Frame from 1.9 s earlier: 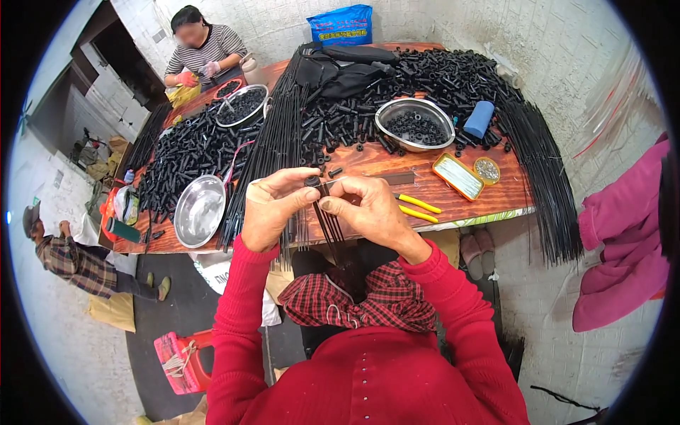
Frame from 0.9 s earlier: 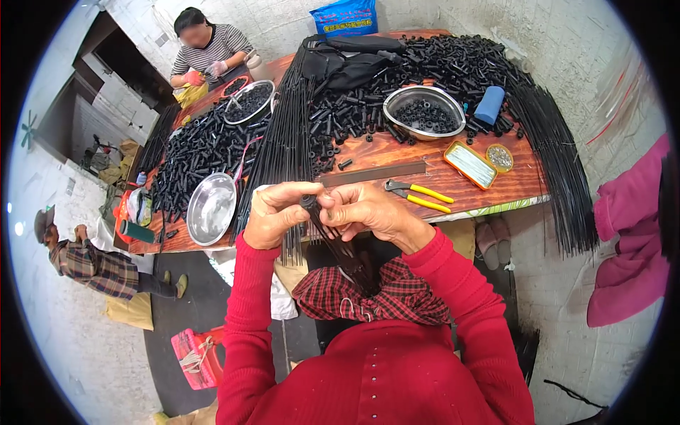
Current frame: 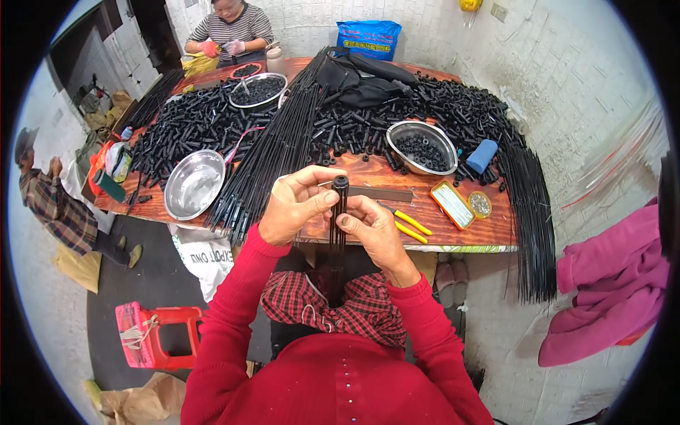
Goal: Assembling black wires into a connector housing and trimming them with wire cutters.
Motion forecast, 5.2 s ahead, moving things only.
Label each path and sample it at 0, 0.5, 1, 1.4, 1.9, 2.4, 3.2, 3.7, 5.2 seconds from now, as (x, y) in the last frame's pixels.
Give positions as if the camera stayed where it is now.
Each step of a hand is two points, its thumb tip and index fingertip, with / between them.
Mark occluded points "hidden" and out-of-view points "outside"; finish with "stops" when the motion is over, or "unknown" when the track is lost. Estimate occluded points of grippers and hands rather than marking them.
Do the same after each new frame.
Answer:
left hand: (334, 196)/(339, 174) (333, 203)/(335, 183) (341, 208)/(342, 187) (343, 206)/(353, 183) (349, 214)/(359, 192) (348, 198)/(352, 173) (352, 199)/(357, 172) (351, 200)/(354, 178) (342, 209)/(350, 195)
right hand: (340, 218)/(334, 204) (339, 222)/(327, 211) (342, 220)/(326, 217) (355, 215)/(331, 212) (358, 217)/(339, 214) (355, 202)/(362, 175) (362, 201)/(370, 184) (354, 202)/(367, 184) (398, 223)/(405, 220)

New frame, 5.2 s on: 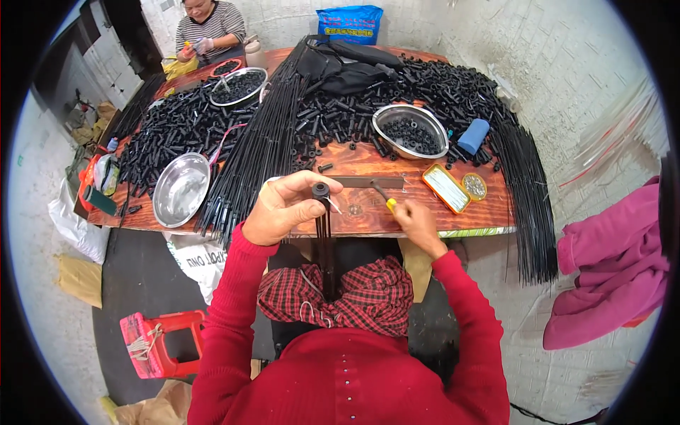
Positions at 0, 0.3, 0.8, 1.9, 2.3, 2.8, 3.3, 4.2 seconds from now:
yellow-handled wire cutters: (389, 201) (403, 206) (390, 203) (388, 222) (386, 227) (383, 201) (380, 217) (383, 229)
left hand: (325, 206)/(334, 189) (331, 204)/(335, 183) (338, 207)/(349, 182) (342, 216)/(350, 191) (331, 205)/(341, 184) (332, 194)/(341, 172) (322, 200)/(340, 180) (331, 206)/(344, 187)
right hand: (391, 211)/(398, 207) (403, 218)/(399, 230) (402, 225)/(405, 210) (393, 234)/(401, 258) (405, 215)/(405, 257) (408, 232)/(412, 183) (413, 208)/(405, 262) (408, 211)/(376, 259)

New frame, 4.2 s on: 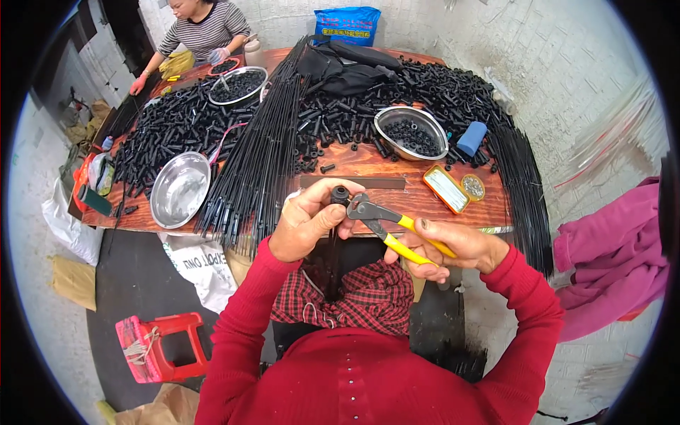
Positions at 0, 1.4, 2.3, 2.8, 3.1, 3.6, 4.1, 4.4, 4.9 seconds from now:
bundle of black wire ribs with round black hub: (335, 242) (338, 230) (346, 217) (330, 225) (331, 226) (329, 231) (347, 229) (340, 243) (342, 243)
yellow-handled wire cutters: (394, 228) (452, 195) (476, 185) (475, 184) (476, 184) (485, 184) (415, 174) (401, 185) (395, 179)
left hand: (345, 207)/(355, 188) (324, 187)/(334, 169) (346, 177)/(351, 166) (339, 186)/(352, 174) (341, 184)/(354, 173) (338, 185)/(351, 172) (359, 191)/(369, 174) (356, 205)/(367, 185) (358, 205)/(368, 182)
right hand: (419, 211)/(386, 258) (452, 201)/(453, 198) (474, 189)/(475, 181) (475, 186)/(478, 185) (474, 189)/(478, 184) (480, 188)/(483, 186) (393, 192)/(392, 198) (376, 205)/(374, 208) (370, 197)/(371, 204)

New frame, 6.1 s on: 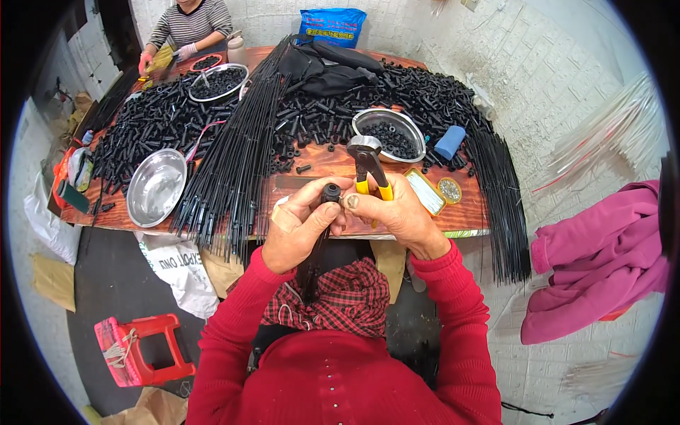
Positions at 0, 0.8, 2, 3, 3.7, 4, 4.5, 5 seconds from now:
bundle of black wire ribs with round black hub: (318, 242) (319, 243) (316, 244) (316, 244) (313, 229) stops
yellow-handled wire cutters: (372, 180) (369, 175) (372, 176) (373, 179) (377, 198) (378, 212) (381, 208) (376, 204)
left hand: (337, 206)/(347, 182) (339, 208)/(347, 181) (335, 204)/(342, 177) (335, 206)/(342, 177) (326, 195)/(333, 166) (331, 194)/(338, 167) (335, 197)/(340, 172) (329, 192)/(335, 165)
right hand: (347, 197)/(347, 202) (349, 193)/(347, 198) (349, 193)/(349, 202) (348, 194)/(346, 202) (360, 204)/(360, 218) (368, 221)/(372, 229) (369, 221)/(368, 221) (371, 210)/(378, 210)

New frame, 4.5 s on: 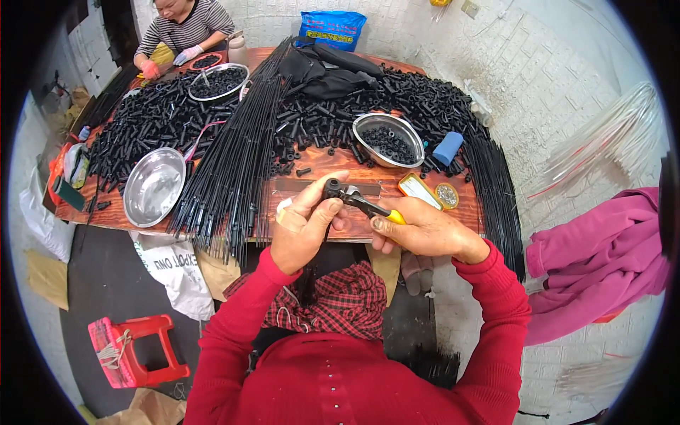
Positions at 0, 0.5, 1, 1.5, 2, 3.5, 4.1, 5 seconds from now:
bundle of black wire ribs with round black hub: (322, 236) (318, 237) (319, 237) (309, 228) (309, 229) (304, 208) (302, 225) (310, 227)
yellow-handled wire cutters: (384, 212) (379, 209) (385, 210) (361, 195) (372, 183) (351, 213) (351, 215) (348, 227)
left hand: (339, 201)/(344, 176) (333, 196)/(339, 170) (333, 197)/(340, 177) (321, 181)/(323, 158) (320, 187)/(328, 171) (309, 214)/(321, 205) (303, 179)/(306, 145) (309, 188)/(317, 157)
right hand: (373, 225)/(371, 225) (374, 214)/(380, 215) (372, 218)/(377, 230) (355, 203)/(372, 205) (369, 199)/(378, 193) (354, 223)/(361, 209) (355, 223)/(358, 206) (362, 222)/(340, 235)

